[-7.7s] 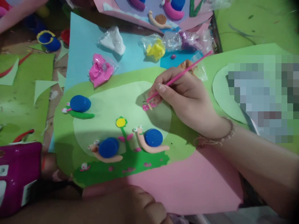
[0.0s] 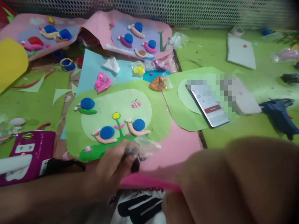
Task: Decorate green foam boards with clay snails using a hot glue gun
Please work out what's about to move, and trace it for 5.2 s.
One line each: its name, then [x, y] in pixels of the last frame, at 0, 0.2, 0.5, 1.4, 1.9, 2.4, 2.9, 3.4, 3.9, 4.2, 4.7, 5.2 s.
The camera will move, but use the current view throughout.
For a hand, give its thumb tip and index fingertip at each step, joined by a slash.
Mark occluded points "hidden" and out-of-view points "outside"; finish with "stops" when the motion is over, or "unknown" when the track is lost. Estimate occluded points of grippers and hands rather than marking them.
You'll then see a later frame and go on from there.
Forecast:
thin pink sculpting tool: hidden [165, 125] [179, 126] [174, 166] [169, 157] [170, 161] [171, 161] [172, 166] [174, 171] [174, 169] [168, 170] [161, 181]
clear plastic bag of black clay: hidden [132, 138] [135, 142] [141, 168] [142, 164] [143, 169] [142, 171] [143, 177] [147, 186] [145, 181] [144, 182] [147, 196]

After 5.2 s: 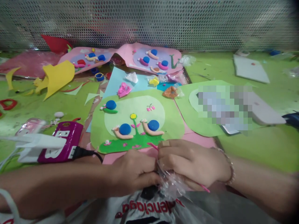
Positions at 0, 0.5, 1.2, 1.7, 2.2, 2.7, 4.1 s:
thin pink sculpting tool: [178, 167] [184, 166] [185, 162] [186, 159] [186, 162] [191, 116] [168, 92]
left hand: [165, 179]/[148, 181] [164, 178]/[147, 181] [164, 174]/[147, 178] [165, 173]/[146, 178] [166, 173]/[147, 178] [164, 174]/[145, 180] [165, 178]/[149, 184]
right hand: [170, 172]/[165, 173] [174, 177]/[166, 172] [178, 173]/[167, 166] [169, 167]/[168, 169] [172, 168]/[173, 171] [180, 102]/[178, 116] [154, 99]/[161, 91]

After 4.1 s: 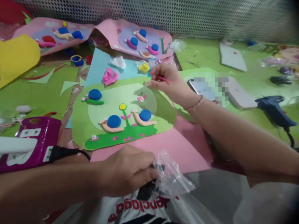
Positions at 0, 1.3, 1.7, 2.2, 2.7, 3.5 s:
thin pink sculpting tool: [160, 78] [149, 87] [150, 88] [151, 86] [150, 87] [165, 74]
clear plastic bag of black clay: [163, 178] [160, 171] [160, 170] [161, 171] [159, 171] [159, 167]
left hand: [161, 169]/[143, 175] [159, 161]/[140, 171] [160, 160]/[140, 171] [160, 160]/[141, 171] [159, 160]/[140, 171] [161, 160]/[143, 168]
right hand: [145, 86]/[152, 77] [139, 97]/[140, 88] [139, 97]/[140, 88] [139, 95]/[141, 87] [138, 96]/[140, 87] [155, 73]/[154, 75]

